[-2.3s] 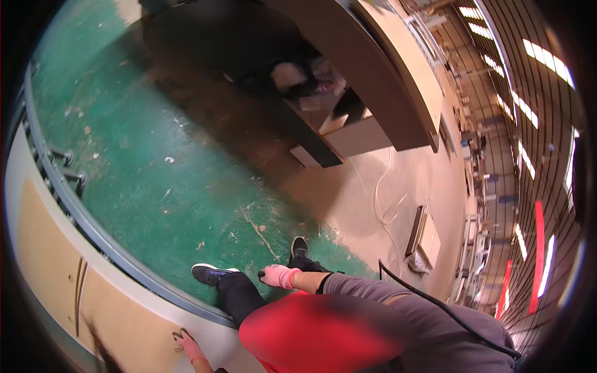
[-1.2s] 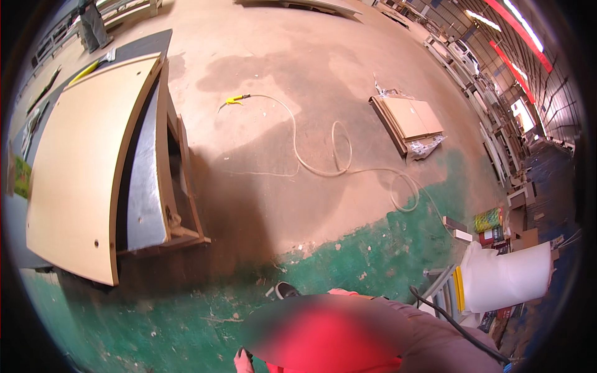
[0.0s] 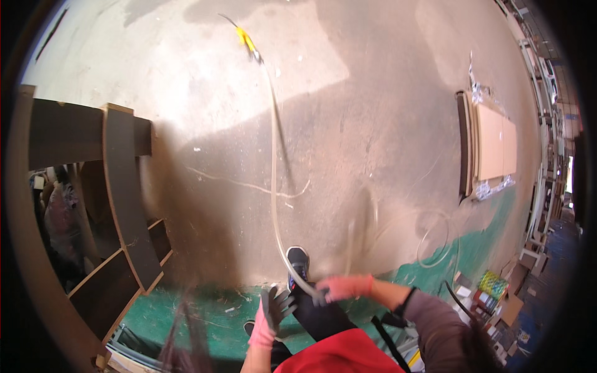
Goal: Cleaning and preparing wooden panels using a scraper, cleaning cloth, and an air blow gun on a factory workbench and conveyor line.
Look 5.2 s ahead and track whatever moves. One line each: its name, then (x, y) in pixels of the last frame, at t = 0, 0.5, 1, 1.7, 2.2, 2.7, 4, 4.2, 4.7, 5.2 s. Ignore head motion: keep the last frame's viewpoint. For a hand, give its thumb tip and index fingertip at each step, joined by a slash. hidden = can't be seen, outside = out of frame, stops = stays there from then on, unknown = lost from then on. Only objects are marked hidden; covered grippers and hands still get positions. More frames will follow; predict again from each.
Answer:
yellow air blow gun with hose: (245, 39) (293, 296) (159, 338) (187, 371) (171, 367) (160, 357) (170, 328) (176, 334) (133, 324) (151, 334)
left hand: (262, 291)/(279, 288) (347, 352)/(352, 341) outside/(242, 368) outside outside outside outside/(209, 366) (214, 372)/(210, 364) outside outside
right hand: (328, 299)/(317, 295) (345, 288)/(337, 279) outside outside outside outside outside outside outside outside

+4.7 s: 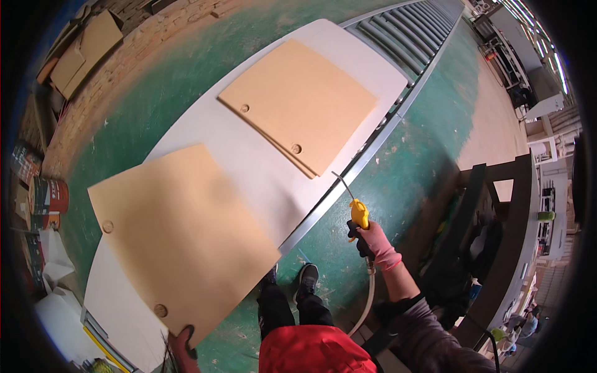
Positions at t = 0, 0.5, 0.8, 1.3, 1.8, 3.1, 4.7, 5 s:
yellow air blow gun with hose: (359, 214) (345, 263) (366, 286) (304, 309) (303, 296) (363, 300) outside outside
light wooden panel with hinge holes: (182, 238) (215, 240) (229, 244) (227, 236) (221, 245) (312, 268) outside outside
left hand: (189, 330)/(175, 315) (202, 346)/(185, 327) (247, 334)/(240, 320) (261, 311)/(259, 300) (263, 310)/(259, 299) (208, 273)/(223, 270) outside outside
right hand: (355, 229)/(352, 229) (343, 282)/(335, 278) (368, 304)/(357, 298) (311, 319)/(312, 311) (306, 307)/(305, 299) (355, 313)/(358, 302) outside outside

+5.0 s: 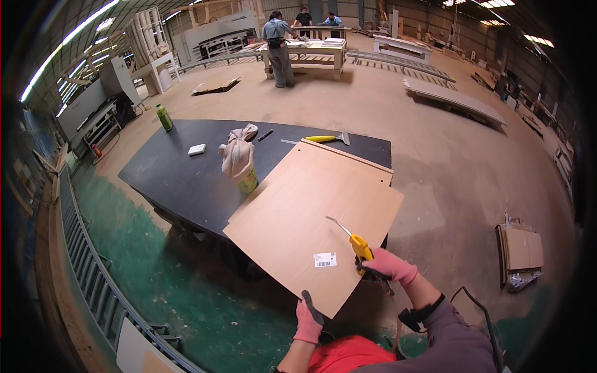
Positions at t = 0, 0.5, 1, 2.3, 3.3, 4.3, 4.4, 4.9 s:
yellow air blow gun with hose: (360, 247) (371, 269) (287, 354) (180, 361) outside outside outside outside
light wooden panel with hinge holes: (312, 224) (314, 211) (308, 206) stops
left hand: (304, 292)/(313, 287) (327, 263)/(340, 265) (235, 343)/(242, 335) outside outside outside outside outside
right hand: (363, 264)/(361, 260) (373, 289)/(369, 280) (300, 364)/(293, 358) (183, 364)/(186, 365) outside outside outside outside

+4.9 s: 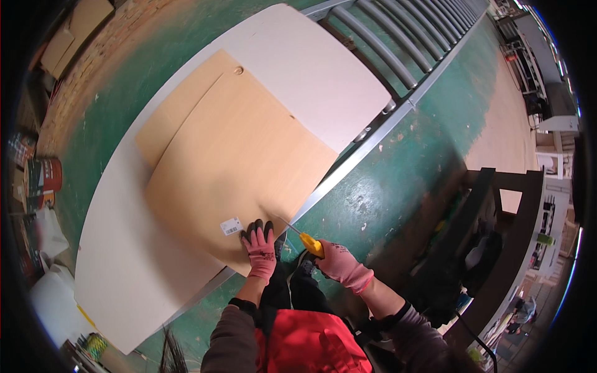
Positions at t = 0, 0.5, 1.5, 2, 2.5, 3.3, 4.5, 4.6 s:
yellow air blow gun with hose: (312, 244) (282, 248) (309, 211) (378, 366) outside outside (360, 348) (354, 340)
light wooden panel with hinge holes: (238, 173) (230, 176) (212, 205) (399, 241) outside outside hidden hidden
left hand: (270, 245)/(269, 229) (203, 242)/(210, 239) (164, 252)/(164, 239) (331, 186)/(332, 155) (428, 363)/(435, 345) outside (243, 260)/(236, 253) (233, 256)/(226, 248)
right hand: (316, 259)/(317, 247) (297, 247)/(300, 241) (314, 220)/(308, 215) outside/(374, 360) outside outside (357, 364)/(355, 355) (351, 355)/(350, 346)

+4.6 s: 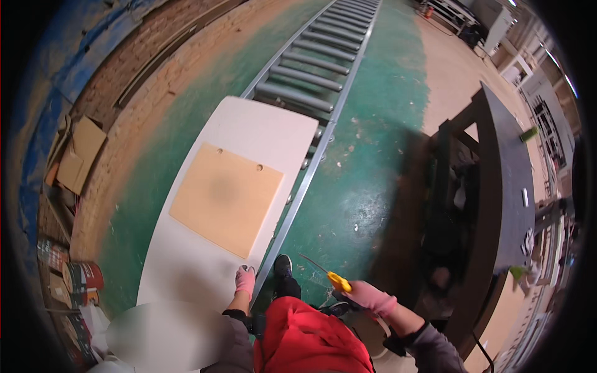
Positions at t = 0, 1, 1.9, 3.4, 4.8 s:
yellow air blow gun with hose: (339, 282) (271, 217) (309, 217) (299, 224) (339, 334)
light wooden panel with hinge holes: (226, 198) (246, 221) (256, 237) (211, 238) (340, 220)
left hand: (250, 267)/(245, 266) (274, 260)/(261, 254) (269, 279)/(256, 286) (200, 289)/(198, 283) (305, 343)/(309, 323)
right hand: (340, 293)/(341, 290) (269, 225)/(275, 227) (308, 224)/(311, 226) (294, 238)/(300, 242) (360, 326)/(350, 319)

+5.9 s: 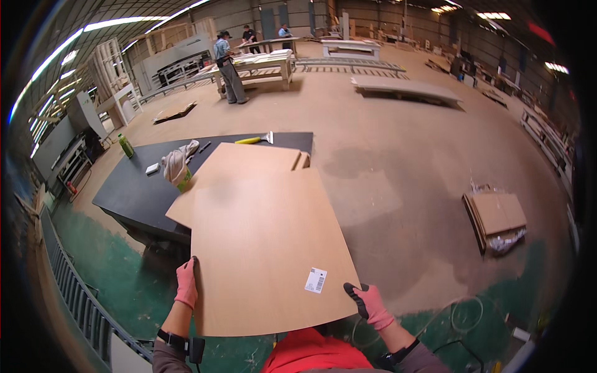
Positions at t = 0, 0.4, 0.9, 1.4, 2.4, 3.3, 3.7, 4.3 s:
light wooden panel with hinge holes: (269, 254) (260, 208) (251, 189) (247, 180) (258, 183) (265, 190) stops
yellow-handled scraper: (255, 140) (255, 140) (255, 140) (255, 140) (255, 140) (271, 134) (295, 140) (302, 131)
left hand: (191, 258)/(199, 262) (202, 201)/(199, 206) (224, 191)/(212, 184) (219, 186)/(205, 182) (207, 178)/(204, 184) (211, 169)/(211, 178) (208, 170)/(207, 179) (209, 174)/(206, 182)
right hand: (349, 290)/(346, 287) (323, 247)/(322, 257) (302, 216)/(292, 222) (316, 158)/(305, 146) (299, 158)/(296, 158) (267, 137)/(267, 136) (302, 146)/(294, 147) (311, 139)/(306, 131)

